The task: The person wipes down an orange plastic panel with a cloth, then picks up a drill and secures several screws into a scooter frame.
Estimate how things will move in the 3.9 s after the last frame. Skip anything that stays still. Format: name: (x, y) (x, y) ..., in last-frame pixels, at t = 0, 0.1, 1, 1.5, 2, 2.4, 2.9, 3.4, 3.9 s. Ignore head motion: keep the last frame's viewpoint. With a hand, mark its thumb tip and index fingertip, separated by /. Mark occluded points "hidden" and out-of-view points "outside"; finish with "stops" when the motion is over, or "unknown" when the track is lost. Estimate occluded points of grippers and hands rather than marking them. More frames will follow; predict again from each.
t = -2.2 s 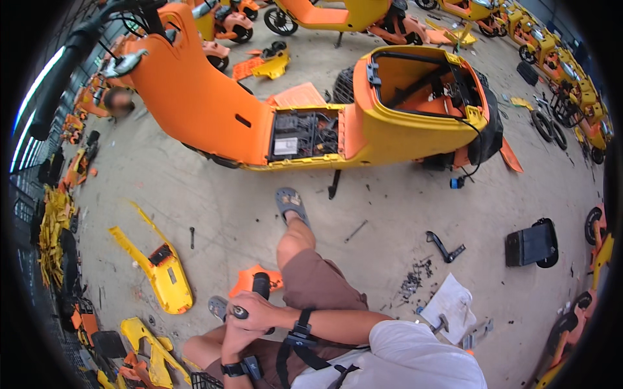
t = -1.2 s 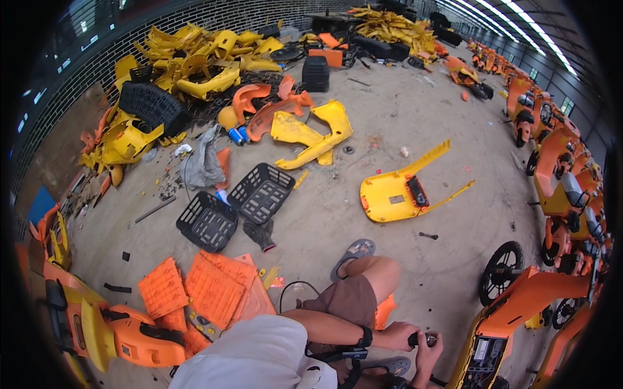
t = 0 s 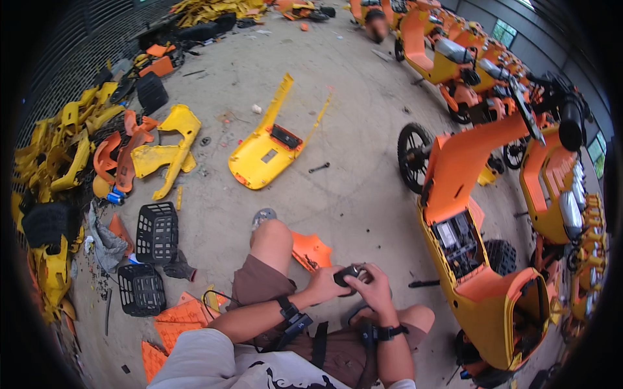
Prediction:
blue and black cordless drill: (348, 277) (347, 276) (327, 297) (327, 295) (297, 296) (299, 294) (317, 288) (317, 289) (313, 292)
left hand: (352, 289)/(347, 274) (348, 287)/(346, 275) (334, 301)/(328, 297) (331, 303)/(326, 298) (313, 294)/(314, 292) (314, 292)/(316, 289) (314, 294)/(315, 285) stops
right hand: (348, 281)/(355, 267) (345, 278)/(352, 267) (361, 284)/(364, 275) (360, 280)/(363, 271) (358, 280)/(361, 270) (356, 281)/(358, 272) stops

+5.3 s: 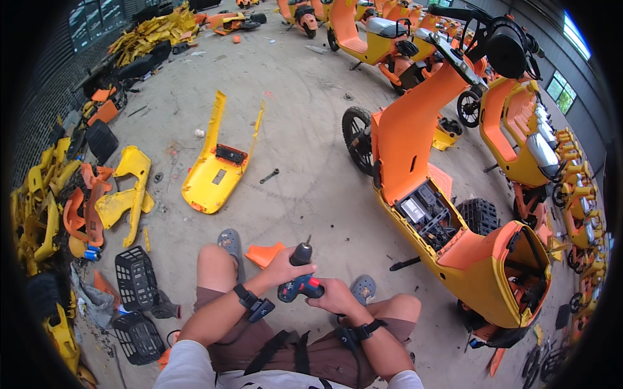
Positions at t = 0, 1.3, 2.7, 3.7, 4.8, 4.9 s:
blue and black cordless drill: (298, 277) (295, 282) (274, 278) (246, 268) (304, 275) (306, 277)
thin metal drill bit: (309, 239) (305, 261) hidden hidden hidden hidden
left hand: (314, 267)/(309, 263) (304, 283)/(303, 275) (282, 262)/(278, 261) (256, 252)/(250, 250) (308, 280)/(305, 269) (309, 281)/(307, 271)
right hand: (308, 301)/(315, 289) (297, 277)/(303, 272) (433, 354)/(424, 352) (334, 377)/(330, 382) (341, 254)/(336, 251) (339, 256)/(334, 255)

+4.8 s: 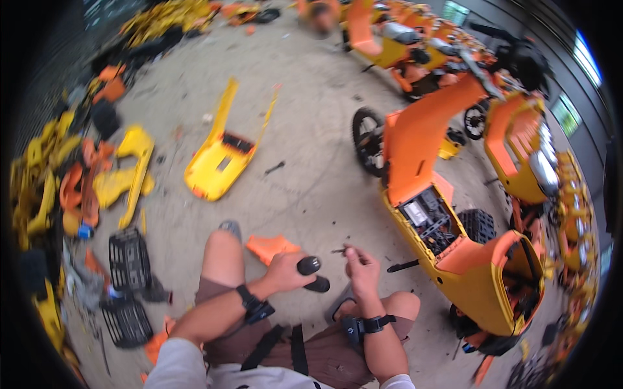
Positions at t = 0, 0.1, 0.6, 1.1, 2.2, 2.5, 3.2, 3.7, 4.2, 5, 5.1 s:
blue and black cordless drill: (311, 269) (312, 271) (317, 274) (312, 271) (310, 270) (308, 263) (297, 261) (286, 266) (281, 269) (294, 280) (295, 279)
short metal screwdriver bit: (339, 251) (338, 254) (333, 263) (326, 264) (316, 261) (314, 253) (309, 246) (298, 242) (293, 238) (299, 232) (301, 230)
left hand: (314, 274)/(311, 263) (315, 276)/(313, 265) (319, 280)/(317, 268) (314, 280)/(312, 267) (317, 274)/(311, 262) (316, 267)/(308, 259) (308, 262)/(301, 258) (296, 262)/(291, 257) (291, 259)/(284, 257) (309, 258)/(301, 258) (309, 259)/(301, 258)
right hand: (349, 249)/(344, 247) (348, 251)/(342, 250) (339, 261)/(338, 258) (326, 263)/(324, 259) (311, 267)/(314, 246) (306, 260)/(313, 248) (300, 255)/(304, 244) (410, 313)/(404, 313) (359, 357)/(362, 356) (309, 296)/(313, 269) (310, 293)/(317, 267)

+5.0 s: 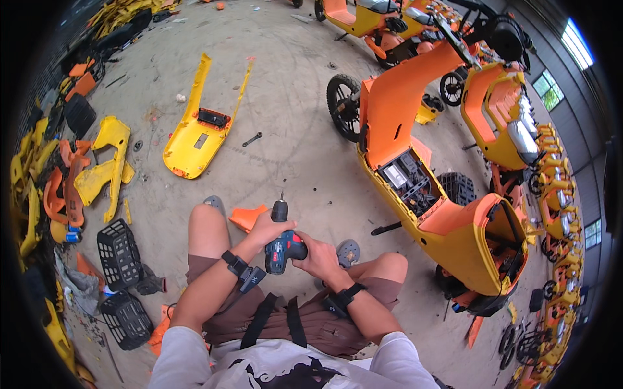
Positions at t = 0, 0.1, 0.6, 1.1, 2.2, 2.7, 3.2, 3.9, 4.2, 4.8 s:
blue and black cordless drill: (280, 244) (281, 243) (352, 220) (349, 220) (349, 224) (338, 226) (334, 227) (348, 223) (353, 220) (337, 224)
short metal screwdriver bit: (281, 195) (284, 194) (326, 177) (314, 187) (320, 189) (313, 191) (311, 193) (325, 186) (329, 181) (302, 190)
handful of small dark screws: hidden hidden hidden hidden hidden hidden hidden (269, 234) (285, 215) (290, 207)
left hand: (293, 221)/(286, 222) (293, 221)/(285, 221) (265, 221)/(266, 220) (265, 242)/(244, 245) (264, 246)/(252, 235) (264, 246)/(260, 235) (260, 244)/(258, 239) (267, 233)/(270, 230) (280, 210)/(291, 210) (288, 202)/(295, 197)
right hand: (296, 259)/(298, 232) (297, 256)/(301, 229) (333, 239)/(332, 221) (340, 224)/(329, 224) (331, 229)/(331, 230) (323, 229)/(323, 232) (319, 229)/(318, 234) (329, 226)/(325, 231) (335, 223)/(333, 226) (320, 234)/(321, 233)

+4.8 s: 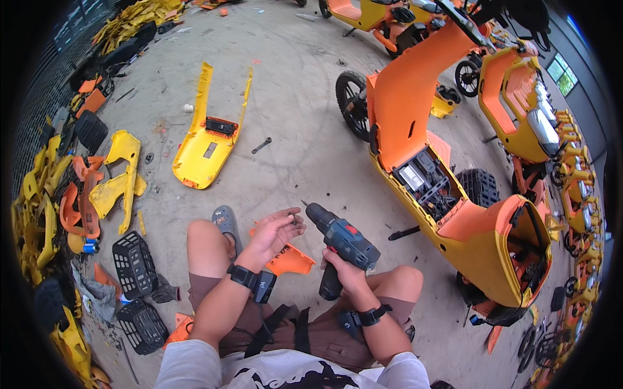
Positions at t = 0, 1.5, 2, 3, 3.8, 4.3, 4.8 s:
blue and black cordless drill: (344, 239) (316, 247) (317, 245) (322, 240) (473, 243) (444, 259) (438, 253)
short metal screwdriver bit: (305, 203) (273, 214) (275, 215) (278, 212) hidden hidden hidden
handful of small dark screws: (294, 222) (266, 218) (266, 219) (268, 215) (267, 218) (263, 224) hidden
left hand: (291, 217)/(299, 210) (265, 204)/(272, 210) (265, 205)/(272, 210) (265, 201)/(274, 206) (268, 219)/(271, 205) (263, 225)/(264, 213) (262, 226)/(263, 216)
right hand: (325, 251)/(327, 249) (303, 263)/(303, 257) (303, 258)/(303, 255) (306, 255)/(305, 255) (455, 253)/(444, 244) (433, 256)/(432, 257) (427, 251)/(427, 251)

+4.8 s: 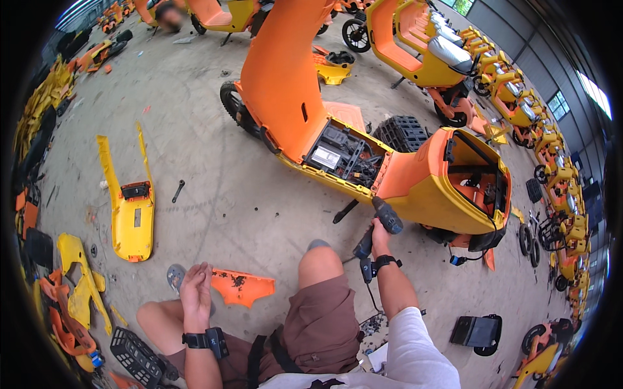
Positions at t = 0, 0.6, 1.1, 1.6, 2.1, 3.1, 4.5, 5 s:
blue and black cordless drill: (386, 217) (393, 203) (390, 188) (397, 190) (405, 203) (281, 266) (281, 267) (270, 274)
short metal screwdriver bit: hidden hidden hidden hidden hidden (227, 249) (226, 249) (217, 261)
left hand: (202, 275)/(199, 265) (199, 274)/(196, 265) (201, 272)/(199, 263) (202, 272)/(199, 262) (201, 261)/(207, 257) (212, 265)/(208, 241) (213, 274)/(213, 260) (203, 263)/(208, 260)
right hand: (374, 220)/(375, 219) (381, 209)/(387, 207) (381, 198)/(388, 200) (387, 200)/(388, 198) (394, 217)/(389, 217) (272, 287)/(271, 282) (270, 286)/(270, 283) (265, 293)/(265, 291)

